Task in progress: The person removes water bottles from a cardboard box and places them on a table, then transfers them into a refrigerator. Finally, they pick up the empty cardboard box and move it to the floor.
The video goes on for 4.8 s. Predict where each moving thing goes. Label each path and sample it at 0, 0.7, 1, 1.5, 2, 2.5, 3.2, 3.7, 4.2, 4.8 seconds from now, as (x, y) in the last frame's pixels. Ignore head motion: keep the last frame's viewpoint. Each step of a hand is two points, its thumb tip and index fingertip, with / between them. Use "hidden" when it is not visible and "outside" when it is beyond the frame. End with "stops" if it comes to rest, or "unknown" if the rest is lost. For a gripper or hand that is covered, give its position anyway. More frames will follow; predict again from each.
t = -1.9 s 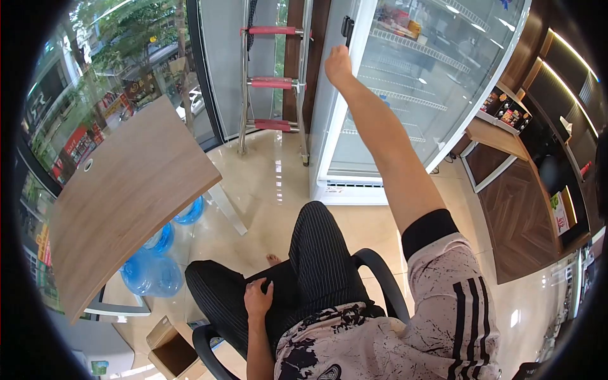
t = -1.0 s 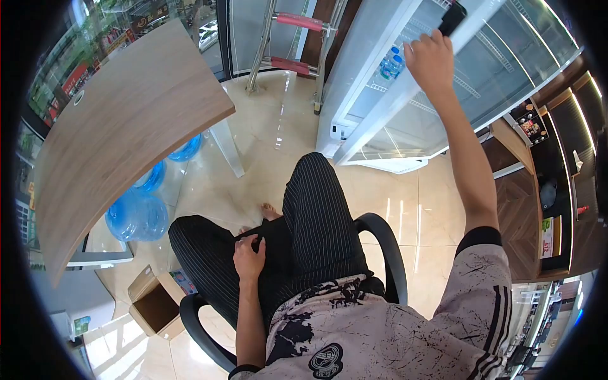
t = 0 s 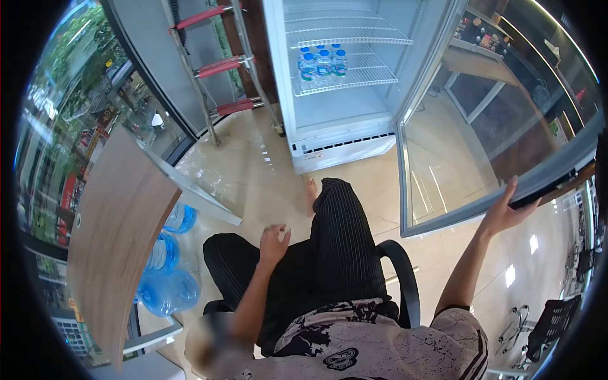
glass refrigerator door: (489, 123) (458, 127) stops
small blue-capped water bottle: (307, 68) (310, 65) (308, 73) (311, 94) (114, 206) (101, 225) (96, 222) stops
small blue-capped water bottle: (324, 65) (324, 65) (323, 67) (328, 81) (128, 180) (105, 204) (101, 200) stops
small blue-capped water bottle: (339, 64) (339, 64) (339, 63) (340, 73) (136, 152) (112, 186) stops
small blue-capped water bottle: (304, 55) (304, 55) (304, 55) (304, 55) (304, 55) (304, 55) (304, 55) (310, 63) (315, 67) (284, 131)
small blue-capped water bottle: (320, 52) (320, 52) (320, 52) (320, 52) (320, 52) (320, 52) (320, 52) (322, 59) (329, 67) (301, 133)
small blue-capped water bottle: (335, 50) (335, 50) (335, 50) (335, 50) (335, 50) (335, 50) (335, 50) (335, 55) (361, 72) (407, 243)
left hand: (289, 232)/(284, 227) (323, 61)/(321, 48) (331, 58)/(322, 51) (323, 85)/(307, 76) (120, 164)/(108, 163) (95, 191)/(88, 192) (295, 134)/(294, 125) (324, 50)/(312, 47) (334, 64)/(327, 57) (305, 121)/(290, 110)
right hand: (517, 178)/(538, 190) (347, 111)/(364, 97) (332, 76)/(345, 65) (334, 84)/(346, 70) (139, 164)/(140, 145) (115, 199)/(117, 178) (327, 106)/(334, 103) (330, 63)/(344, 53) (350, 79)/(366, 73) (416, 264)/(391, 244)

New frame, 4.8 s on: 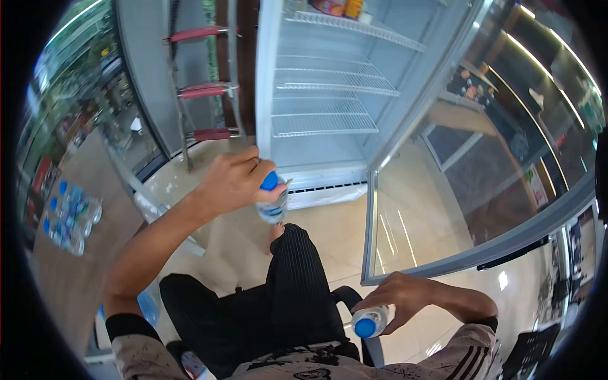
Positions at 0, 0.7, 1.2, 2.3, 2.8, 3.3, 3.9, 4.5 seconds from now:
glass refrigerator door: (475, 161) (492, 126) (453, 159) (335, 112) stops
small blue-capped water bottle: (255, 195) (127, 322) (96, 301) (78, 263) (76, 262) (72, 257) (72, 255) (71, 252)
small blue-capped water bottle: (272, 198) (135, 307) (99, 281) (81, 242) (75, 238) stops
small blue-capped water bottle: (372, 321) (376, 354) outside (85, 226) (87, 216) (84, 217) stops
left hand: (278, 184)/(264, 172) (119, 303)/(105, 302) (81, 276)/(72, 277) (67, 234)/(58, 225) (65, 230)/(54, 219) (58, 230)/(49, 228) (49, 235)/(42, 236) outside
right hand: (380, 330)/(356, 312) (381, 343)/(350, 337) (349, 365)/(307, 361) (88, 236)/(89, 201) (100, 241)/(103, 215) (99, 240)/(103, 208) (101, 242)/(104, 215) (98, 238)/(98, 203)

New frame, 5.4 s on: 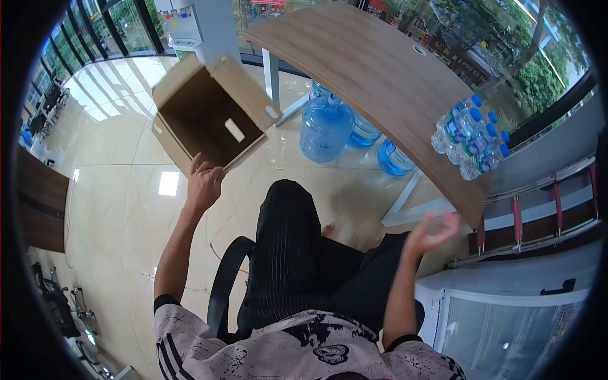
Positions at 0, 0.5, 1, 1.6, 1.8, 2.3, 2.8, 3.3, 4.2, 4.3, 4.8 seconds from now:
open cardboard box: (213, 116) (324, 211) (356, 262) (431, 264) (431, 268) (386, 288) (375, 300) (404, 295) (426, 348) (418, 350) (398, 328)
small blue-capped water bottle: (485, 162) (485, 162) (485, 162) (485, 162) (485, 162) (485, 162) (483, 159) (513, 273) (357, 266) (354, 260) (334, 260)
left hand: (223, 177)/(223, 173) (271, 299)/(290, 286) (314, 357)/(334, 332) (412, 219)/(406, 147) (414, 220)/(422, 173) (334, 219)/(344, 196) (315, 224)/(329, 198) (368, 186)/(376, 183) (435, 222)/(439, 225) (426, 227)/(430, 228) (377, 222)/(387, 216)
right hand: (428, 211)/(453, 214) (377, 273)/(419, 230) (415, 296)/(428, 262) (423, 309)/(451, 269) (424, 309)/(453, 269) (470, 202)/(478, 192) (471, 157)/(486, 162) (493, 289)/(522, 233) (368, 271)/(368, 260) (365, 271)/(365, 259) (349, 264)/(348, 252)

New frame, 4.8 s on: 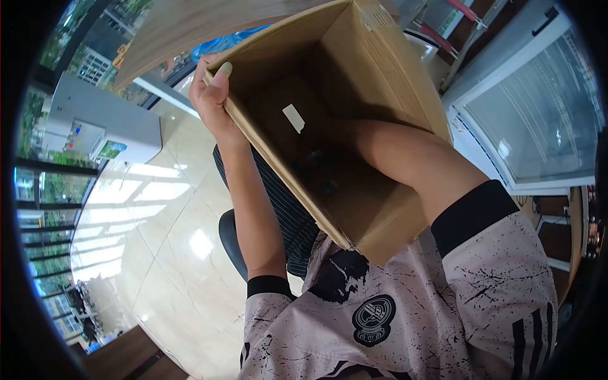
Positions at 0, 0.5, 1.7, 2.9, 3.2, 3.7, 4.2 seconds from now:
open cardboard box: (328, 128) (291, 144) (302, 132) (302, 152) (337, 139) (339, 133) (317, 131)
small blue-capped water bottle: outside outside outside (310, 120) (329, 119) (319, 144) hidden
small blue-capped water bottle: (315, 159) (300, 164) (312, 173) stops
left hand: (217, 72)/(227, 61) (178, 128)/(184, 111) (185, 122)/(204, 90) (185, 113)/(195, 94) (222, 73)/(236, 58) (230, 76)/(245, 59) (187, 110)/(207, 82)
right hand: (333, 150)/(325, 142) (313, 157)/(303, 150) outside (337, 124)/(279, 103) (352, 121)/(321, 99) (326, 132)/(310, 123) (309, 167)/(300, 157)

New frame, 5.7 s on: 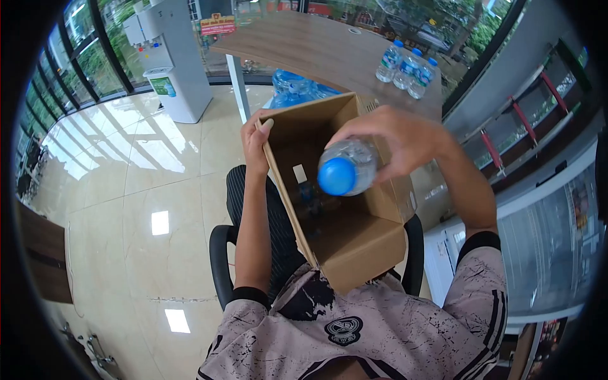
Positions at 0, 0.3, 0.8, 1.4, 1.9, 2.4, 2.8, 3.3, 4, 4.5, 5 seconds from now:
open cardboard box: (337, 190) (354, 213) (365, 212) (356, 196) (337, 198) (340, 195) (359, 179) (348, 171) (341, 190) (341, 182) (345, 176)
small blue-capped water bottle: (423, 78) (423, 78) (423, 78) (423, 78) (423, 78) (423, 78) (425, 80) (426, 85) (329, 180) (306, 158) (309, 165)
small blue-capped water bottle: (350, 165) (340, 196) (326, 185) (314, 176) (298, 179) (315, 173) stops
left hand: (268, 126)/(281, 116) (307, 148)/(319, 132) (321, 147)/(334, 131) (302, 138)/(312, 125) (269, 146)/(281, 129) (265, 138)/(281, 124) (301, 130)/(312, 120) (291, 120)/(302, 112) (268, 118)/(281, 111) (280, 112)/(292, 108) (285, 116)/(296, 111)
right hand: (371, 183)/(340, 145) (368, 200)/(349, 176) (336, 178)/(328, 166) (327, 176)/(321, 166) (302, 175)/(297, 167) (385, 87)/(394, 97) (411, 93)/(430, 96) (419, 84)/(434, 84) (360, 187)/(333, 154) (320, 156)/(310, 143) (302, 155)/(301, 155)

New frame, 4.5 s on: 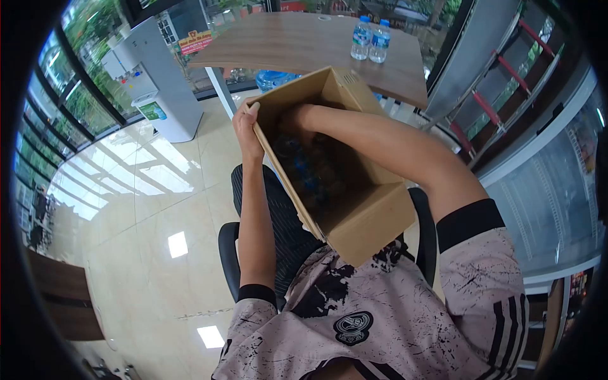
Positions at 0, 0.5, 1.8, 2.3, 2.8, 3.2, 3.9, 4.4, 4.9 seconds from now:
open cardboard box: (328, 163) (330, 156) (324, 161) (320, 144) (331, 157) (347, 169) (345, 163) (330, 169) (305, 170)
small blue-capped water bottle: (379, 42) (379, 42) (379, 42) (380, 44) (342, 80) (339, 186) (332, 196) (311, 198) (303, 182)
left hand: (254, 107)/(266, 102) (261, 110)/(271, 104) (234, 134)/(249, 121) (245, 124)/(257, 116) (262, 109)/(271, 103) (270, 108)/(280, 104) (278, 112)/(288, 105) (252, 128)/(261, 116) (212, 143)/(225, 130)
right hand: (307, 144)/(295, 133) (294, 147)/(292, 148) (389, 60)/(398, 60) (376, 52)/(386, 46) (396, 121)/(367, 70) (368, 193)/(351, 167) (326, 183)/(321, 178) (313, 190)/(305, 182) (310, 100)/(305, 97)

